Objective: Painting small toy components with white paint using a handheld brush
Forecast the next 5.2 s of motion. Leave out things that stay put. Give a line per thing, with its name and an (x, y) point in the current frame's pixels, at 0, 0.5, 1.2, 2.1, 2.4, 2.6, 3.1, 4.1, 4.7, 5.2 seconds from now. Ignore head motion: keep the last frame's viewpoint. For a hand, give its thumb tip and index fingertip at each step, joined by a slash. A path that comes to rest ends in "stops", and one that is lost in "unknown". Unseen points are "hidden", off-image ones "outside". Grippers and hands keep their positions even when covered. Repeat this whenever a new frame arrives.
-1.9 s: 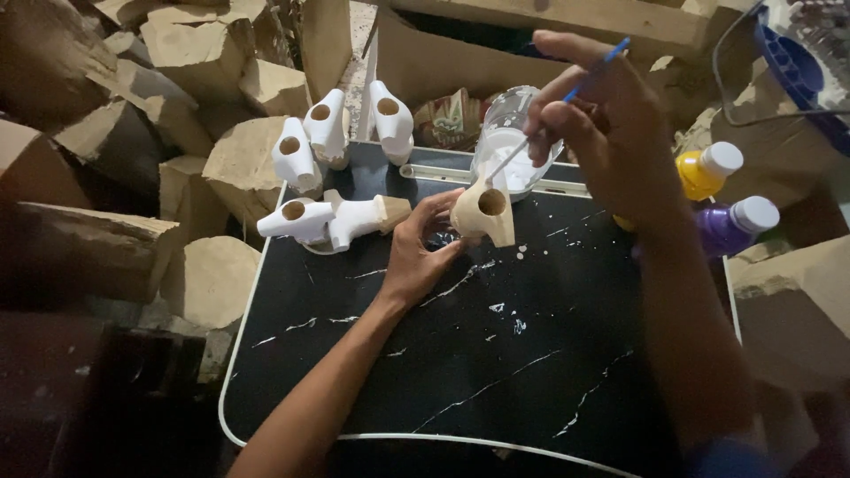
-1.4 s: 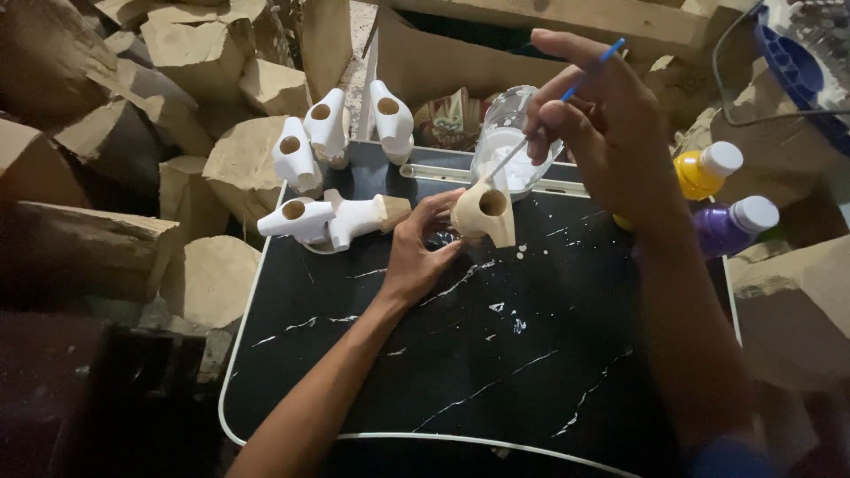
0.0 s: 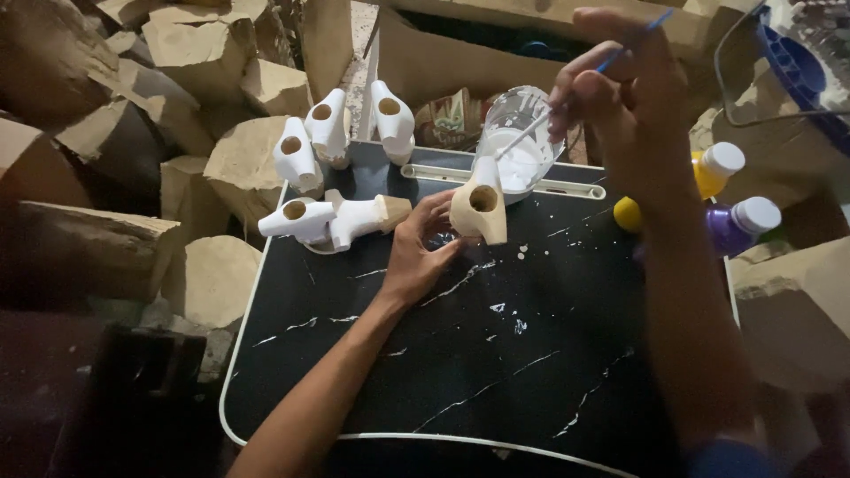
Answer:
partly painted wooden toy piece: (478, 208) (477, 209) (483, 209) (483, 212) (473, 207) (474, 206) (473, 208) (464, 193) stops
blue-handled paintbrush: (580, 85) (575, 88) (558, 105) (552, 111) (579, 75) (559, 91) (541, 105) (597, 80) (572, 112) (569, 112)
right hand: (575, 77)/(580, 31) (567, 76)/(570, 35) (547, 99)/(543, 55) (540, 105)/(535, 54) (581, 56)/(581, 26) (552, 72)/(552, 71) (532, 115)/(540, 98) (605, 59)/(627, 40) (561, 98)/(580, 85) (556, 99)/(575, 87)

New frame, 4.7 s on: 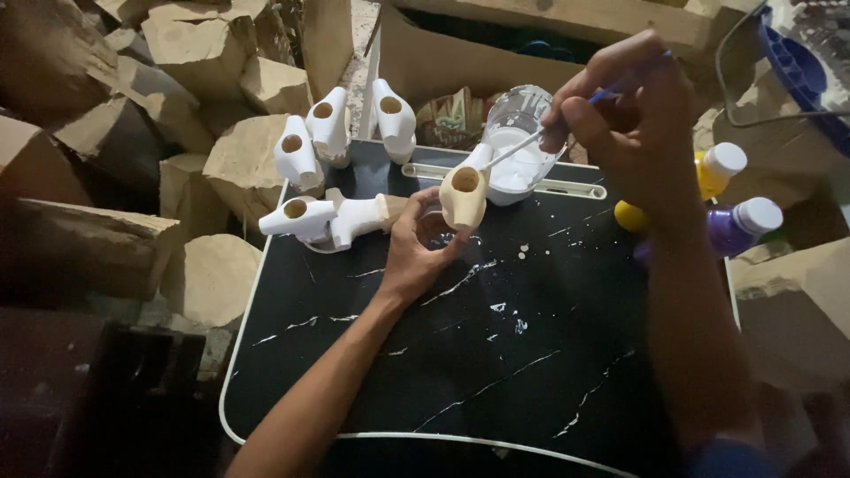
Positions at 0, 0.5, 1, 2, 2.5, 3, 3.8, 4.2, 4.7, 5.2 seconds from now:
blue-handled paintbrush: (576, 112) (573, 111) (578, 88) (544, 105) (590, 81) (576, 106) (576, 104) (573, 104) (575, 101) (576, 95)
right hand: (565, 97)/(584, 84) (560, 98)/(579, 86) (580, 67)/(592, 63) (531, 123)/(539, 102) (596, 54)/(614, 43) (573, 84)/(591, 74) (569, 86)/(583, 78) (564, 88)/(582, 82) (567, 85)/(584, 76) (572, 78)/(585, 75)

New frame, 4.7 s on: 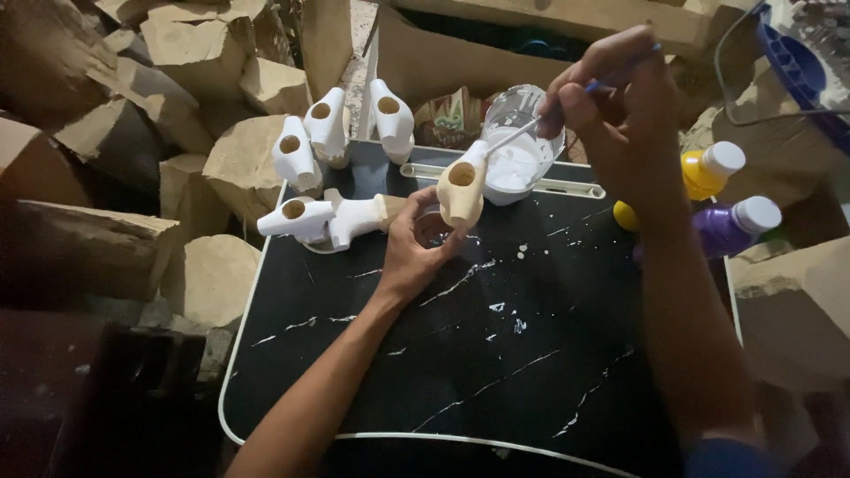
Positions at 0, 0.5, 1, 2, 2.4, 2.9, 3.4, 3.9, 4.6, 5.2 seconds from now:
blue-handled paintbrush: (572, 101) (573, 95) (573, 98) (574, 94) (567, 100) (573, 98) (580, 95) (581, 96) (582, 88) (589, 84)
right hand: (564, 85)/(582, 76) (569, 78)/(582, 74) (568, 81)/(580, 75) (569, 76)/(584, 66) (564, 84)/(578, 73) (570, 78)/(580, 79) (579, 75)/(592, 71) (579, 76)/(594, 70) (573, 74)/(589, 70) (585, 66)/(594, 63)

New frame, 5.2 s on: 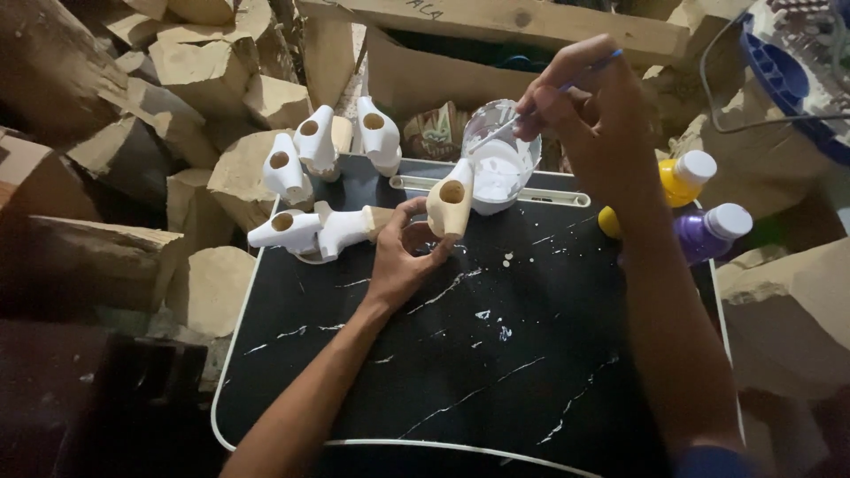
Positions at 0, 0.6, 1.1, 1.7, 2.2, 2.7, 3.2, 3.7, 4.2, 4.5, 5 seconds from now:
blue-handled paintbrush: (545, 101) (538, 114) (537, 120) (533, 116) (532, 112) (530, 110) (540, 101) (539, 105) (515, 133) (512, 136) (522, 127)
left hand: (456, 241)/(435, 205) (456, 242)/(436, 204) (456, 242)/(436, 202) (458, 242)/(437, 201) (455, 241)/(434, 203) (453, 239)/(433, 204) (454, 238)/(433, 201) (453, 238)/(432, 193) (452, 241)/(427, 202) (454, 241)/(420, 196) (453, 239)/(420, 196)
right hand: (540, 84)/(548, 82) (534, 95)/(537, 97) (529, 107)/(539, 96) (524, 105)/(533, 94) (520, 107)/(515, 103) (523, 100)/(519, 110) (526, 101)/(530, 100) (521, 113)/(534, 96) (512, 140)/(512, 129) (515, 145)/(512, 136) (524, 135)/(517, 122)

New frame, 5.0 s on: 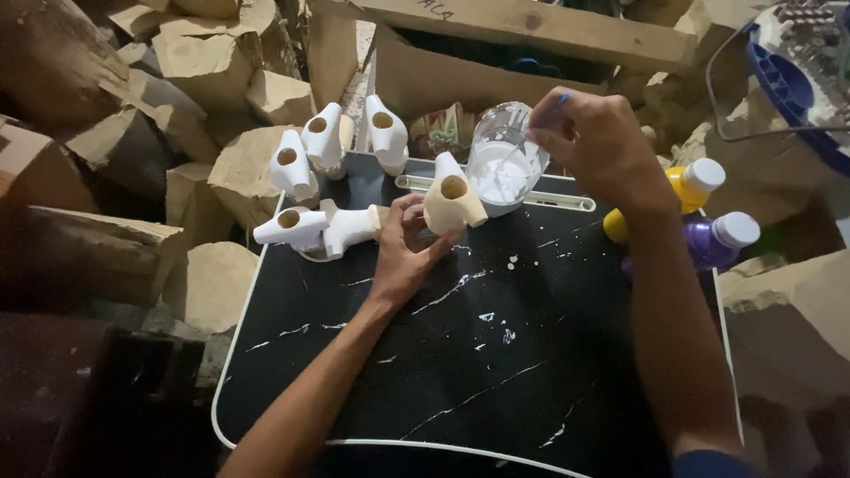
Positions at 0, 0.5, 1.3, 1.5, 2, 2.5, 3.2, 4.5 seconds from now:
partly painted wooden toy piece: (452, 199) (452, 199) (450, 198) (451, 200) (448, 197) (444, 196) (445, 193) (436, 191)
blue-handled paintbrush: (533, 130) (552, 112) (579, 91) (568, 98) (550, 116) (537, 117) (548, 104) (534, 111)
left hand: (460, 240)/(427, 196) (460, 239)/(439, 197) (459, 242)/(432, 201) (462, 244)/(437, 199) (458, 243)/(447, 206) (457, 244)/(449, 206) (456, 246)/(444, 200) (454, 236)/(430, 198)
right hand: (535, 138)/(529, 125) (547, 119)/(548, 110) (575, 83)/(591, 76) (561, 89)/(577, 87) (541, 106)/(548, 100) (522, 115)/(535, 106) (546, 95)/(554, 92) (521, 111)/(528, 103)

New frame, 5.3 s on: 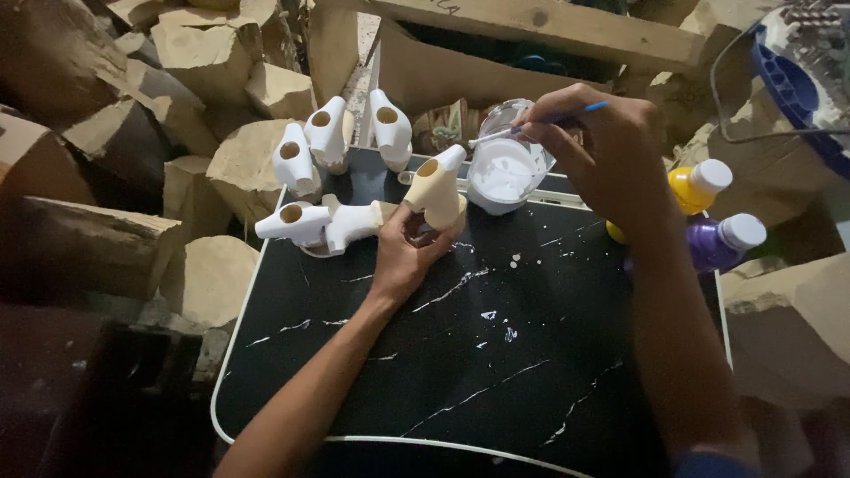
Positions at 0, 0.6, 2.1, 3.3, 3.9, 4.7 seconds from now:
partly painted wooden toy piece: (437, 186) (442, 188) (448, 198) stops
blue-handled paintbrush: (538, 123) (568, 112) (554, 196) (547, 187) (546, 190) (558, 185)
right hand: (522, 124)/(534, 118) (556, 103)/(558, 104) (530, 190)/(542, 200) (530, 180)/(541, 187) (530, 183)/(540, 189) (539, 176)/(550, 186)

